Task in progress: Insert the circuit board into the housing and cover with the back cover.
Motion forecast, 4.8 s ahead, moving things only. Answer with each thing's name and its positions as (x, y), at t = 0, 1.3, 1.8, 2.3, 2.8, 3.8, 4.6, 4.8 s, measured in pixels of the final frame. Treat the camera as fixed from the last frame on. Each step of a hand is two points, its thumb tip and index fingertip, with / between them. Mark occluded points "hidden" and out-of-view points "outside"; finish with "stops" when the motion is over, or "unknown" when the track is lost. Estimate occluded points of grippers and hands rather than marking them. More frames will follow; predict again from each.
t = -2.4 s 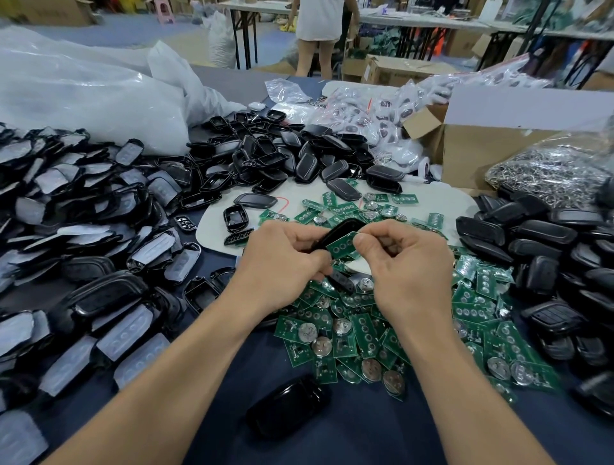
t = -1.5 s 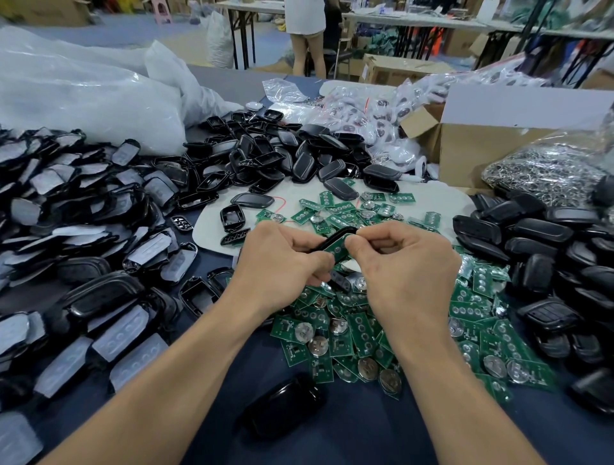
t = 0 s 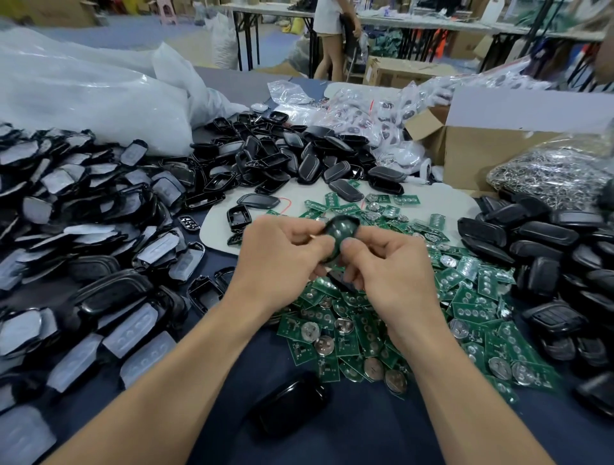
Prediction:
black key fob housing: (340, 233) (97, 141) (107, 144) (319, 226) (303, 226) (292, 221) (303, 223) (296, 233)
green circuit board: (341, 231) (95, 133) (104, 135) (321, 219) (302, 221) (291, 221) (294, 229) (295, 231)
black back cover with grey pad: hidden hidden (175, 244) (346, 231) (357, 225) (342, 243) (343, 242) (359, 236)
left hand: (328, 238)/(337, 227) (105, 149)/(109, 154) (111, 152)/(118, 156) (318, 232)/(327, 231) (315, 255)/(333, 242) (326, 240)/(314, 248) (337, 211)/(332, 250) (294, 201)/(332, 220)
right hand: (342, 242)/(333, 243) (168, 257)/(159, 257) (214, 247)/(197, 253) (350, 239)/(341, 230) (355, 237)/(361, 230) (341, 263)/(329, 218) (331, 269)/(339, 240) (349, 251)/(348, 229)

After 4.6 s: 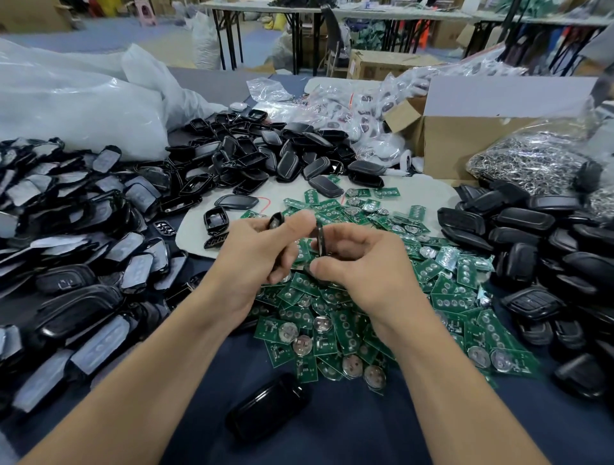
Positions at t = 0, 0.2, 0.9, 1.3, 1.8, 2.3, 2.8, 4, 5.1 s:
black key fob housing: (275, 223) (271, 233) (296, 229) (303, 235) (307, 241) (303, 252) (301, 257) (317, 241) (306, 236)
green circuit board: (269, 229) (270, 231) (298, 227) hidden hidden hidden hidden hidden hidden
black back cover with grey pad: (319, 240) (334, 233) (323, 229) (313, 234) (314, 241) (310, 253) (308, 258) (322, 243) (313, 232)
left hand: (308, 209)/(309, 248) (267, 201)/(308, 218) (297, 233)/(296, 199) (303, 235)/(313, 205) (309, 252)/(313, 216) (301, 237)/(310, 227) (301, 231)/(304, 230) (312, 239)/(318, 217) (302, 198)/(326, 220)
right hand: (309, 268)/(314, 238) (324, 249)/(324, 226) (307, 251)/(318, 229) (299, 258)/(311, 227) (296, 273)/(309, 243) (281, 274)/(293, 225) (276, 270)/(296, 212) (327, 249)/(320, 226) (303, 244)/(303, 235)

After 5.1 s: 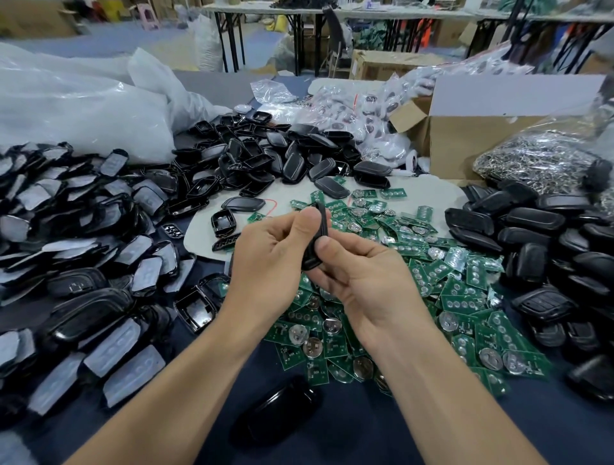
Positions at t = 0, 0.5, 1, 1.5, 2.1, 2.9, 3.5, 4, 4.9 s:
black key fob housing: (331, 188) (331, 188) (331, 188) (325, 209) (318, 237) (287, 230) (309, 238) (315, 240) (305, 233)
green circuit board: hidden hidden hidden hidden (317, 250) (338, 221) (339, 234) (360, 234) (331, 234)
left hand: (311, 200)/(334, 222) (286, 194)/(322, 221) (250, 197)/(261, 195) (235, 203)/(236, 188) (301, 218)/(319, 234) (279, 227)/(289, 215) (302, 228)/(301, 221) (309, 231)/(306, 221) (300, 234)/(289, 192)
right hand: (311, 246)/(312, 237) (312, 252)/(311, 245) (339, 213)/(334, 198) (321, 213)/(305, 195) (329, 251)/(314, 238) (343, 233)/(342, 227) (342, 231)/(349, 223) (331, 245)/(355, 190) (339, 234)/(339, 224)

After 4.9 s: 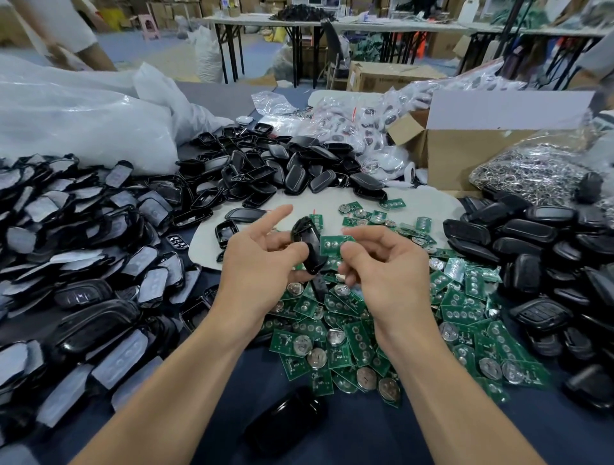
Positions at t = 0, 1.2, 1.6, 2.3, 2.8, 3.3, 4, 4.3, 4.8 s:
black key fob housing: (308, 244) (322, 245) (324, 248) (326, 253) (214, 213) (84, 183) (265, 230) (291, 243) (284, 241)
green circuit board: (335, 246) (325, 256) (325, 257) (326, 258) (215, 207) (87, 178) (266, 224) (292, 238) (285, 235)
left hand: (304, 247)/(293, 205) (307, 256)/(320, 242) (316, 259)/(331, 248) (321, 267)/(332, 258) (214, 222)/(219, 212) (100, 197)/(75, 179) (267, 235)/(275, 216) (292, 255)/(302, 240) (301, 246)/(303, 235)
right hand: (342, 247)/(342, 237) (332, 250)/(334, 245) (330, 249)/(335, 239) (324, 249)/(328, 242) (293, 256)/(280, 246) (171, 264)/(182, 261) (316, 257)/(305, 258) (323, 259)/(311, 265) (315, 266)/(303, 252)

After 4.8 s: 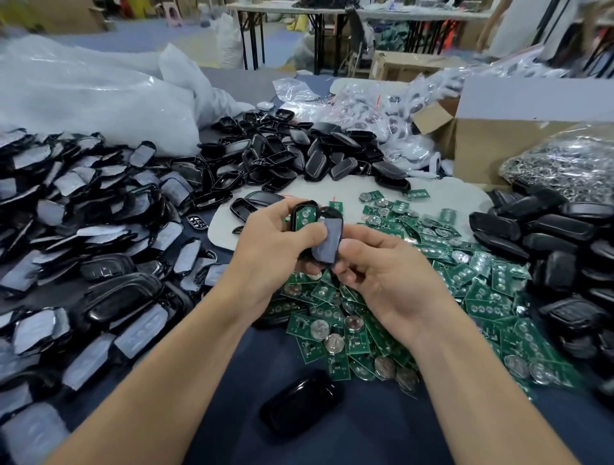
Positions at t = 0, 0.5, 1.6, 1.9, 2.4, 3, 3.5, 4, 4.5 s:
black key fob housing: (304, 222) (305, 229) (319, 234) (333, 233) (331, 233) (323, 242) (305, 246) (314, 239) (296, 234)
green circuit board: (305, 218) (306, 224) (321, 230) (322, 231) (322, 232) (323, 234) (305, 246) (314, 240) (295, 235)
black back cover with grey pad: (327, 237) (336, 242) (343, 233) (341, 231) (339, 231) (342, 230) (360, 233) (361, 233) (340, 248)
left hand: (321, 229)/(324, 218) (323, 229)/(329, 221) (317, 248)/(334, 222) (317, 259)/(350, 225) (323, 238)/(339, 217) (321, 241)/(338, 224) (307, 241)/(321, 224) (352, 245)/(344, 230) (318, 238)/(321, 236)
right hand: (335, 250)/(323, 235) (333, 259)/(323, 235) (324, 255)/(336, 225) (323, 249)/(339, 224) (328, 249)/(335, 210) (330, 249)/(339, 223) (349, 251)/(346, 225) (356, 238)/(358, 219) (344, 233)/(340, 244)

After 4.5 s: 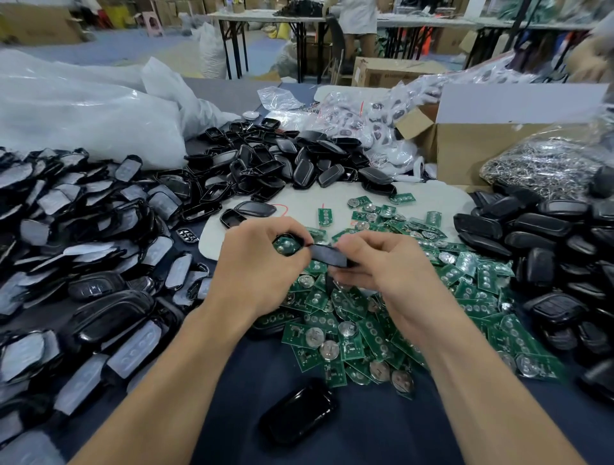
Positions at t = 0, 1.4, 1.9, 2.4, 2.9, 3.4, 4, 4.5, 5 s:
black key fob housing: (287, 244) (309, 245) (320, 250) (316, 253) (320, 256) (317, 256) (318, 246) stops
green circuit board: (286, 245) hidden hidden hidden hidden (318, 255) hidden hidden hidden
black back cover with grey pad: (331, 256) (321, 244) (328, 248) (323, 251) (327, 253) (329, 243) (325, 245) stops
left hand: (309, 247)/(312, 245) (309, 242)/(325, 221) (314, 262)/(331, 217) (316, 257)/(316, 220) (321, 257)/(317, 237) (318, 249)/(325, 245) (315, 250)/(313, 230) (321, 262)/(321, 227) (326, 267)/(326, 232)
right hand: (334, 242)/(331, 253) (304, 265)/(320, 241) (308, 262)/(330, 237) (311, 270)/(325, 242) (313, 269)/(326, 240) (321, 258)/(328, 233) (311, 265)/(321, 237) (305, 275)/(313, 242) (304, 274)/(311, 237)

